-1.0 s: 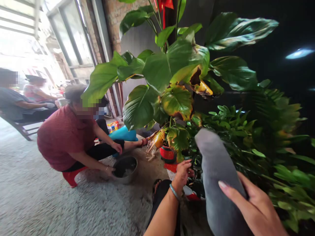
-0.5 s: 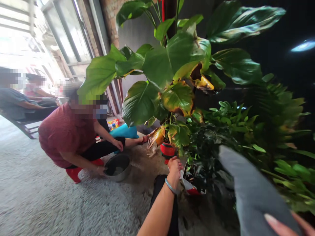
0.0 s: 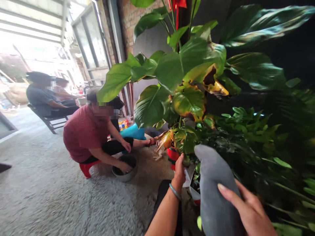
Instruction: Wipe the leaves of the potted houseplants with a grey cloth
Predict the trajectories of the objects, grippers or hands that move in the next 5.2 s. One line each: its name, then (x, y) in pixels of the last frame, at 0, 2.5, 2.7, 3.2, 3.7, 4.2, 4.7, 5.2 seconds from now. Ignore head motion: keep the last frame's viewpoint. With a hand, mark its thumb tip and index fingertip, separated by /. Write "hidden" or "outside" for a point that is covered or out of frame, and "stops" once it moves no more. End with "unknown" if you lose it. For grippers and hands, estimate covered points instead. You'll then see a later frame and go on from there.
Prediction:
grey cloth: (217, 190) (214, 217) (217, 222) (218, 226) outside outside (249, 199) (221, 190)
right hand: (217, 186)/(212, 181) (213, 211)/(212, 209) (217, 214)/(217, 209) (218, 225)/(216, 216) (262, 209)/(256, 203) (238, 187)/(232, 184) (246, 203)/(244, 203) (244, 202)/(239, 198)

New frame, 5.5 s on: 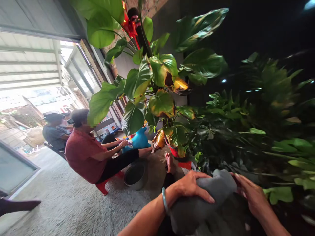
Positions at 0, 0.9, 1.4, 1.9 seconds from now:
grey cloth: (204, 200) (216, 196) stops
left hand: (215, 202)/(215, 183) (230, 197)/(225, 177) (229, 201)/(226, 179) (226, 203)/(224, 178)
right hand: (232, 173)/(231, 175) (232, 178)/(235, 180) (231, 179)/(235, 182) (231, 180)/(235, 182)

